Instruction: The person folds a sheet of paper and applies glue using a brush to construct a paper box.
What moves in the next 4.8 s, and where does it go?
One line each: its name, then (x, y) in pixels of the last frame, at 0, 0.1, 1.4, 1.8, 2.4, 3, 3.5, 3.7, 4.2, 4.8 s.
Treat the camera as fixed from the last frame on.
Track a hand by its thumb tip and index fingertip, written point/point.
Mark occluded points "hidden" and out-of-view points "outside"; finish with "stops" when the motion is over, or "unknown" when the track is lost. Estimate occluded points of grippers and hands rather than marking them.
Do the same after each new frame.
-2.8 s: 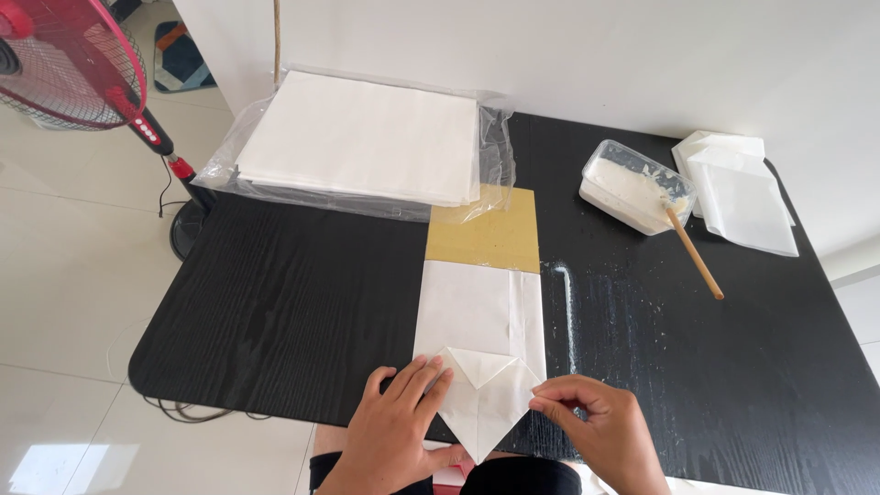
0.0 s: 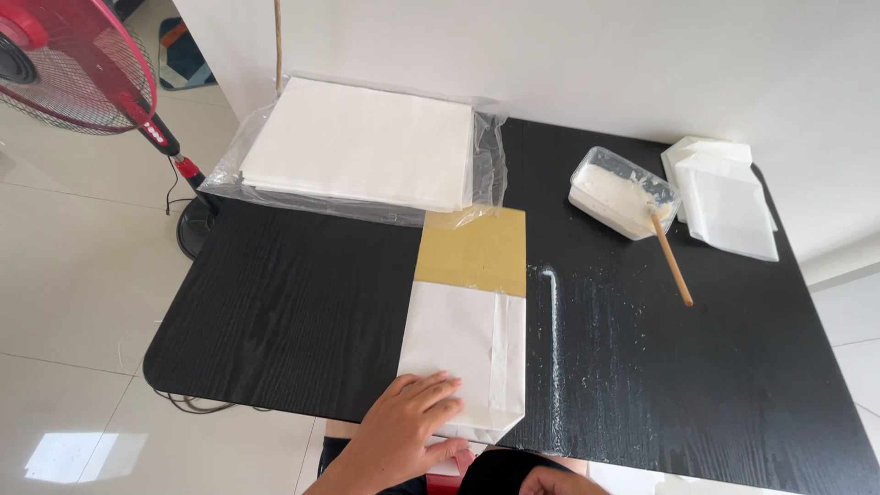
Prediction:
folded white paper bag: (465, 355) (463, 358) (402, 395) (363, 397) (443, 358) (425, 373) (434, 367) (443, 348) (439, 352) (351, 340)
yellow cardboard template: (472, 257) (472, 257) (453, 332) (445, 351) (544, 386) (528, 390) (537, 390) (545, 381) (546, 382) (546, 370)
left hand: (469, 442)/(459, 409) (470, 453)/(460, 410) (391, 415)/(377, 405) (396, 425)/(380, 431) (441, 381)/(398, 407) (420, 385)/(378, 413) (423, 375)/(386, 400) (434, 363)/(401, 383) (427, 358)/(389, 384) (263, 334)/(251, 360)

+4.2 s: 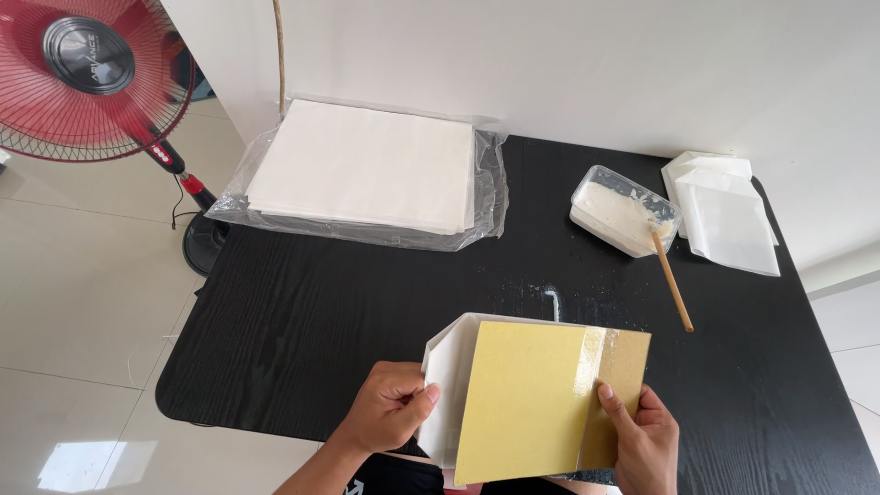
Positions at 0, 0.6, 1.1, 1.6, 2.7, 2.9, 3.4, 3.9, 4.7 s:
folded white paper bag: (447, 382) (361, 370) (452, 371) (539, 411) (743, 213) (752, 209) (750, 216) stops
yellow cardboard template: (551, 400) (552, 388) (463, 274) (429, 315) (429, 315) (429, 315) (449, 318) (447, 337) (461, 369)
left hand: (435, 387)/(399, 412) (277, 367)/(265, 391) (376, 363)/(345, 390) (449, 376)/(438, 388) (418, 361)/(414, 326) (417, 369)/(412, 328) (458, 368)/(438, 307) (451, 386)/(403, 320) (419, 375)/(394, 341)
right hand: (606, 388)/(609, 377) (608, 364)/(615, 370) (483, 282)/(484, 257) (605, 402)/(604, 407) (767, 232)/(808, 233) (743, 229)/(841, 234) (791, 246)/(853, 259) (606, 382)/(609, 378) (489, 410)/(522, 373)

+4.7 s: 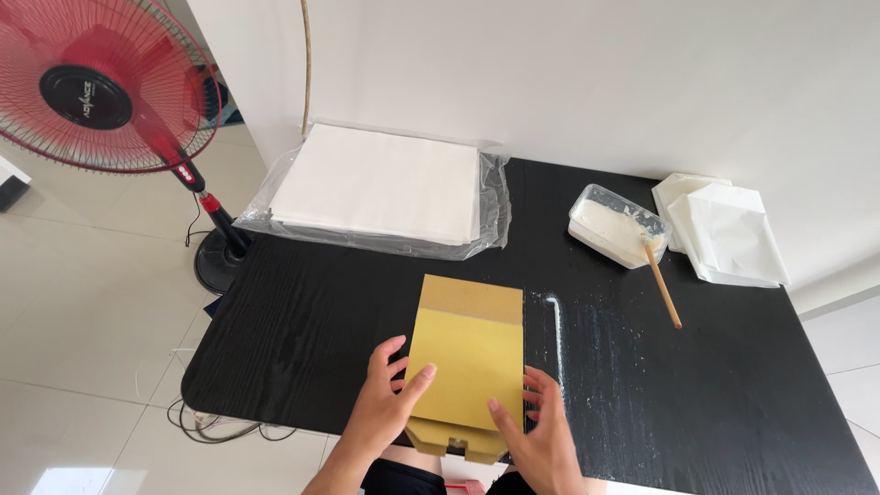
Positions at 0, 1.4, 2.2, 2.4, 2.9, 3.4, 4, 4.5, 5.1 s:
yellow cardboard template: (466, 366) (477, 365) (476, 316) stops
left hand: (428, 367)/(403, 340) (462, 417)/(432, 348) (466, 331)/(434, 277) (466, 329)/(434, 277) (466, 332)/(434, 279) (447, 292)/(427, 269) (413, 225)/(433, 212) (416, 226)/(410, 236) (433, 210)/(406, 223)
right hand: (493, 404)/(524, 373) (484, 410)/(506, 363) (482, 390)/(507, 349) (481, 387)/(506, 349) (483, 389)/(507, 353) (483, 389)/(512, 350) stops

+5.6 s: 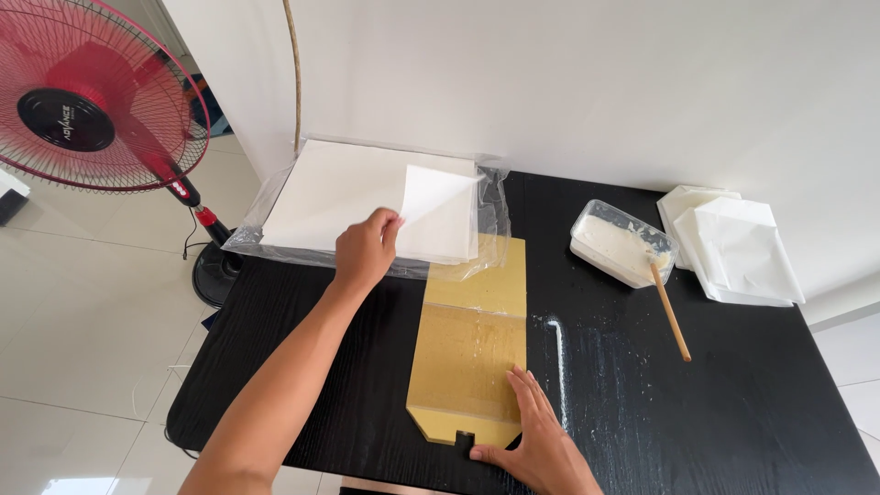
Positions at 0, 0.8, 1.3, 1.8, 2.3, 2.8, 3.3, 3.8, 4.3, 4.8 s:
white paper sheet: (371, 197) (317, 395) (348, 415) (398, 407) (403, 394) stops
left hand: (397, 222)/(394, 225) (367, 424)/(354, 370) (362, 450)/(373, 386) (396, 451)/(396, 374) (419, 458)/(400, 365) stops
right hand: (468, 444)/(510, 371) (502, 422)/(510, 397) (504, 379)/(528, 394) (496, 430)/(510, 439) (494, 436)/(504, 442) (496, 437)/(497, 408) (496, 438)/(498, 414) (496, 437)/(505, 443) (500, 436)/(502, 411) (498, 428)/(501, 398)

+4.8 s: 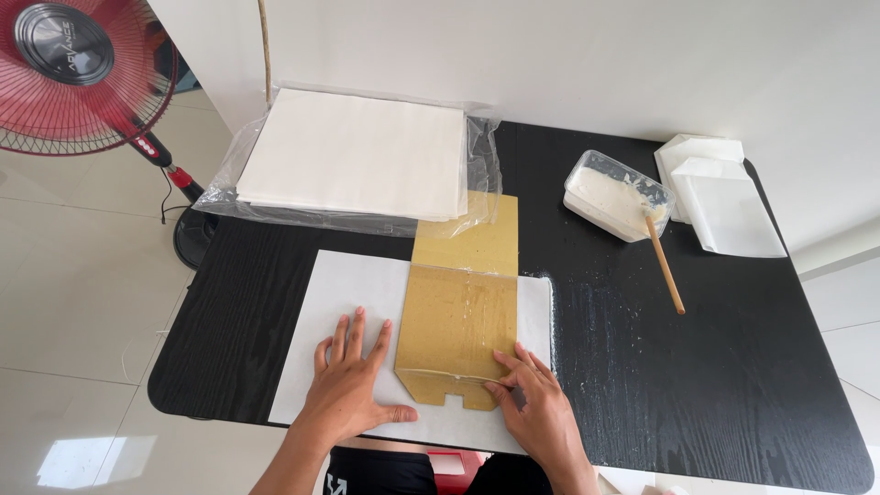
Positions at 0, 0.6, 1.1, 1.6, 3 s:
left hand: (418, 417)/(388, 321) (419, 417)/(388, 322) (418, 417)/(389, 323) (422, 418)/(390, 324) (330, 371)/(259, 310)
right hand: (492, 385)/(495, 355) (492, 387)/(493, 358) (495, 388)/(496, 390) (495, 389)/(502, 396) (481, 395)/(495, 357)

